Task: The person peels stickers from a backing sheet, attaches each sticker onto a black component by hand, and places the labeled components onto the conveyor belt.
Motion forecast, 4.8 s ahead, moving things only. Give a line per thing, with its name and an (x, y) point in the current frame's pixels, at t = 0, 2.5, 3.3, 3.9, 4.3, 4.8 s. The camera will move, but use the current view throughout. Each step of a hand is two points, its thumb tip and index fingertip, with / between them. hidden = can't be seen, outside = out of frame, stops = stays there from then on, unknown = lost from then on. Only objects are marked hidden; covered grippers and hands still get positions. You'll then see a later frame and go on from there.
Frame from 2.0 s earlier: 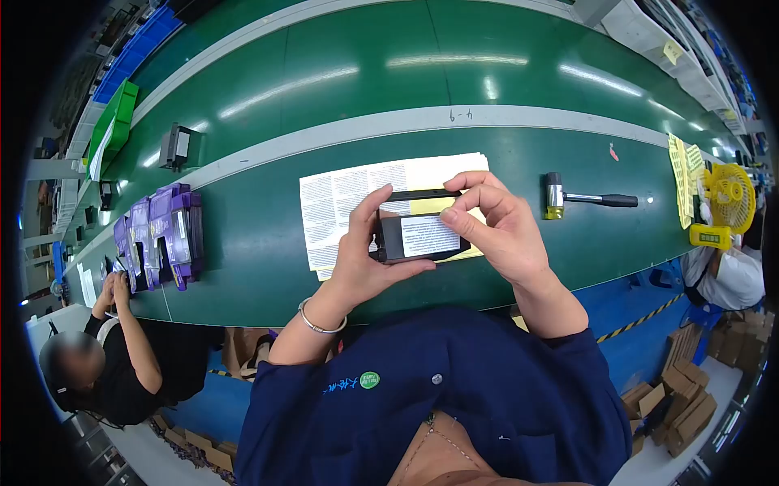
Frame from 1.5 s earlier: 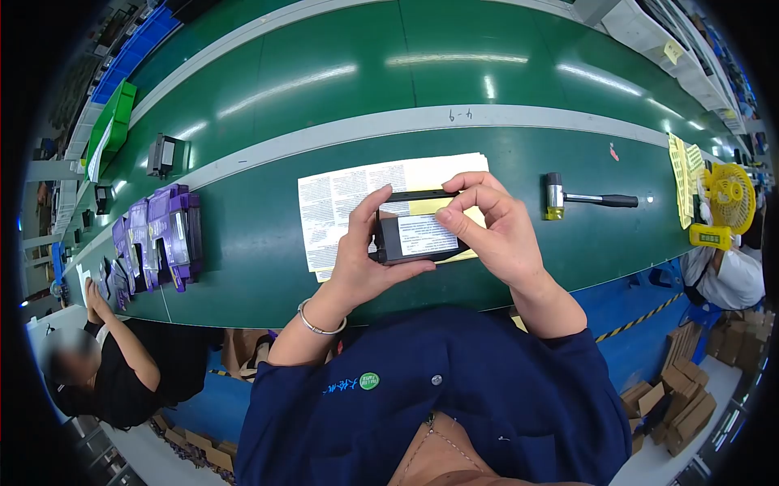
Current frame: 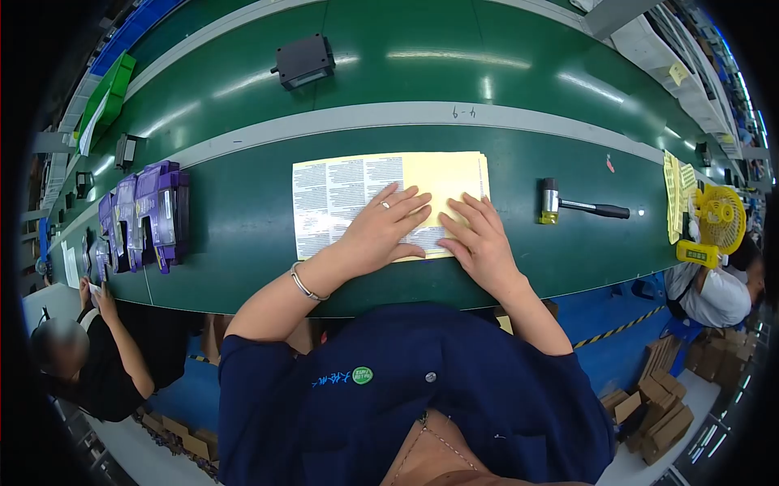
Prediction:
stack of yellow sticker sheets: (389, 207) (389, 207) (389, 204) (403, 204) (405, 204) (408, 198)
white printed sticker: hidden (459, 184) (496, 152) (515, 148) (511, 150) (500, 170)
left hand: (421, 253)/(430, 211) outside (309, 235)/(279, 217) (313, 219)/(310, 209) (338, 226)/(318, 206) (330, 225)/(322, 217)
right hand: (444, 241)/(445, 219) (471, 207)/(472, 192) (465, 211)/(501, 170) (494, 201)/(517, 162) (493, 201)/(516, 162) (510, 190)/(514, 173)

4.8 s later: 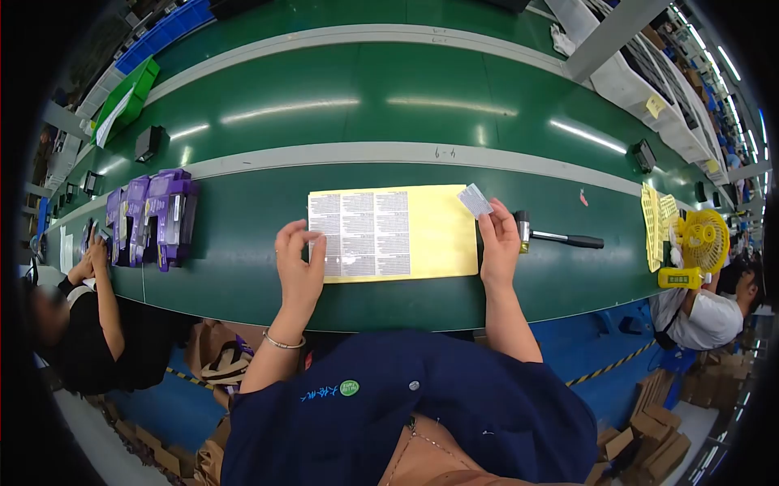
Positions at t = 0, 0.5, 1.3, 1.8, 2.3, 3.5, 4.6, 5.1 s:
black box component: (643, 156) (643, 156) (643, 156) (618, 139) (602, 128) (396, 236) stops
white printed sticker: (475, 200) (460, 224) (511, 189) (637, 145) (624, 135) (423, 155) (405, 241) (405, 244)
left hand: (321, 241)/(315, 234) (383, 241)/(376, 250) (390, 233)/(387, 248) (389, 232)/(390, 238) (405, 243)/(400, 239) (401, 280)/(370, 198) (399, 276)/(373, 207) (400, 275)/(375, 208)
right hand: (483, 219)/(487, 204) (475, 224)/(474, 223) (518, 212)/(525, 198) (596, 137)/(632, 146) (585, 124)/(619, 135) (424, 215)/(437, 166) (420, 229)/(426, 239) (418, 236)/(425, 239)

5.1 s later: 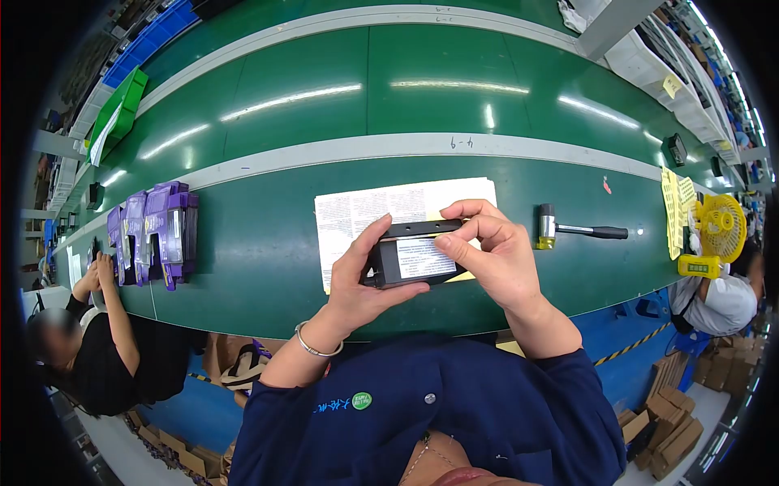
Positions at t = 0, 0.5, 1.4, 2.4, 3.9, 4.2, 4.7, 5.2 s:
black box component: (416, 254) (412, 251) (407, 226) (168, 147) stops
black box component: (674, 149) (674, 149) (674, 149) (674, 149) (581, 92) (390, 196) (343, 270) (363, 262)
white printed sticker: (425, 258) (422, 257) (410, 220) hidden hidden hidden hidden hidden
white printed sticker: hidden hidden hidden hidden (620, 99) (451, 129) (390, 165) (412, 260)
left hand: (421, 289)/(388, 219) (415, 287)/(404, 248) (403, 249)/(390, 215) (410, 227)/(405, 184) (410, 226)/(411, 189) (419, 223)/(405, 177) (404, 283)/(372, 216) (400, 294)/(367, 226)
right hand: (439, 249)/(447, 252) (433, 253)/(440, 241) (466, 213)/(476, 162) (423, 207)/(425, 186) (583, 96)/(610, 99) (481, 187)/(466, 131) (414, 220)/(416, 174) (433, 239)/(433, 235)

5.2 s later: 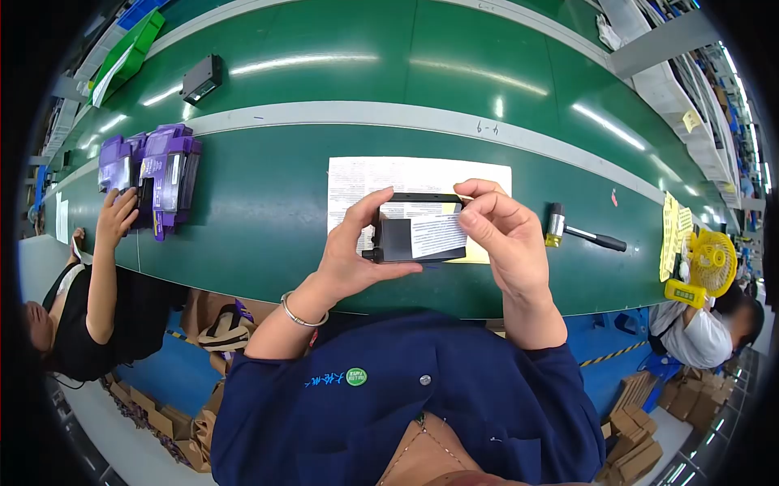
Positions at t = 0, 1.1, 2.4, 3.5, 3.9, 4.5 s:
black box component: (417, 227) (439, 178) (370, 77) (122, 124) stops
stack of yellow sticker sheets: (416, 185) (416, 185) (416, 185) (420, 214) (431, 211) (421, 108)
white printed sticker: (437, 234) (422, 230) hidden hidden hidden hidden
right hand: (462, 216)/(462, 212) (442, 221)/(441, 225) (445, 210)/(458, 180) (499, 219)/(519, 200) (511, 217)/(511, 198) (498, 120)/(500, 106)

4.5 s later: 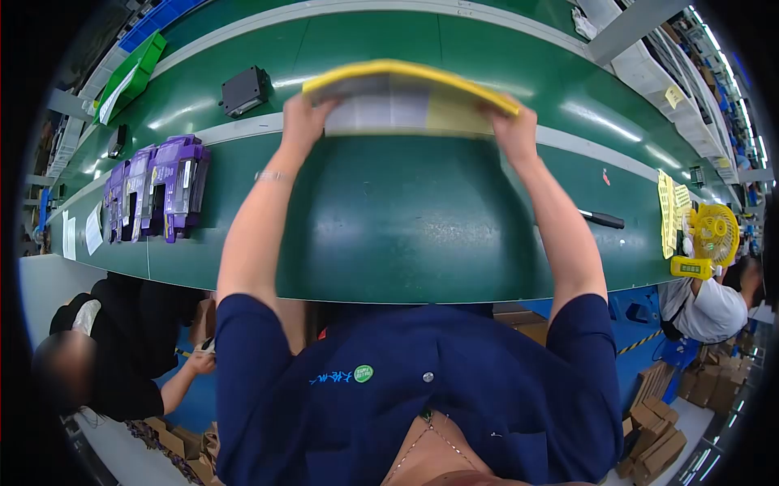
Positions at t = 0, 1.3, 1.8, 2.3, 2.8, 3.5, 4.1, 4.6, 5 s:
stack of yellow sticker sheets: (411, 103) (356, 186) (340, 80) (422, 175) stops
black-handled mallet: (596, 217) (596, 217) (596, 217) (596, 217) (577, 212) (520, 180) (527, 183) (512, 182) (515, 182)
left hand: (335, 104)/(329, 93) (275, 187)/(280, 172) (253, 105)/(249, 96) (350, 177)/(345, 164) (370, 188)/(362, 142) (387, 208)/(386, 158) (323, 276)/(322, 288) (353, 295)/(354, 296) (425, 207)/(417, 204)
right hand: (483, 110)/(483, 98) (431, 201)/(440, 193) (430, 100)/(437, 90) (494, 186)/(502, 174) (564, 223)/(560, 207) (494, 188)/(489, 171) (532, 174)/(529, 170) (530, 174)/(524, 171) (525, 174)/(520, 173)

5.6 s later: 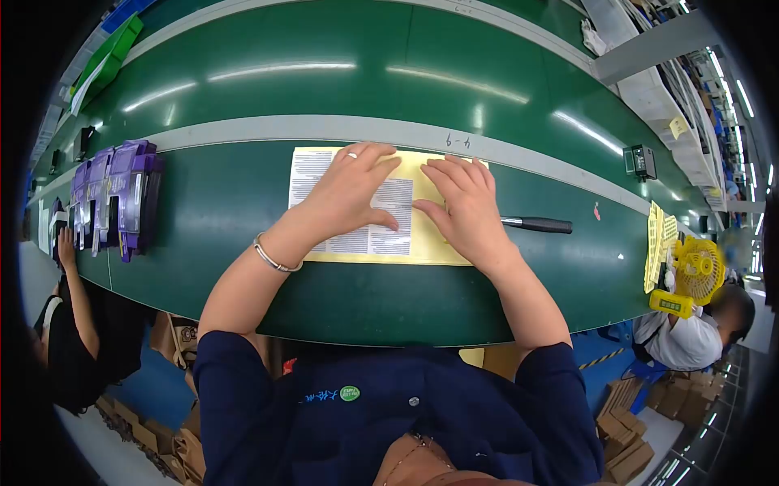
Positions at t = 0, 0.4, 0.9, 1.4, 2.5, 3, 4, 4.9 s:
black box component: (640, 162) (640, 162) (640, 162) (626, 139) (462, 183) (428, 204) (426, 171) (417, 167)
white printed sticker: hidden hidden (404, 203) (648, 152) (480, 54) (428, 83) (417, 196) (410, 189)
left hand: (395, 223)/(403, 166) (391, 223)/(396, 169) (387, 221)/(396, 170) (395, 226)/(396, 166) (398, 202)/(404, 150) (387, 233)/(379, 167) unknown
right hand: (424, 203)/(426, 179) (414, 196)/(415, 175) (435, 212)/(432, 208) (614, 133)/(641, 155) (434, 188)/(484, 79) (433, 183)/(447, 112) (444, 184)/(447, 192) (440, 182)/(461, 138)

